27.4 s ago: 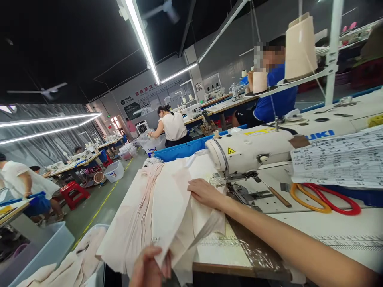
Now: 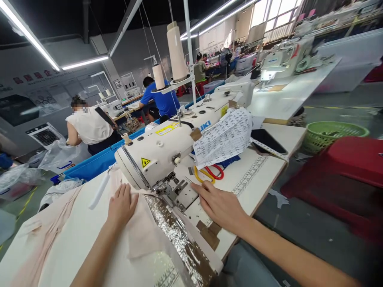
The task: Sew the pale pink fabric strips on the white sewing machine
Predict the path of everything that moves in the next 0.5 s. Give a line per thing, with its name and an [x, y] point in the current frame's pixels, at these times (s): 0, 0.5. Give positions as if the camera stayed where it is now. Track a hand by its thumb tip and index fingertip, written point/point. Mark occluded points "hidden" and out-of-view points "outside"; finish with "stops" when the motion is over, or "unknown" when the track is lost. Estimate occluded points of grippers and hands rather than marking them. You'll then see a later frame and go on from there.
pale pink fabric piece: [145, 227] [143, 239]
wooden-handled awl: [196, 185] [195, 196]
left hand: [134, 194]/[134, 188] [132, 237]/[129, 220]
right hand: [203, 194]/[193, 184] [191, 173]/[195, 172]

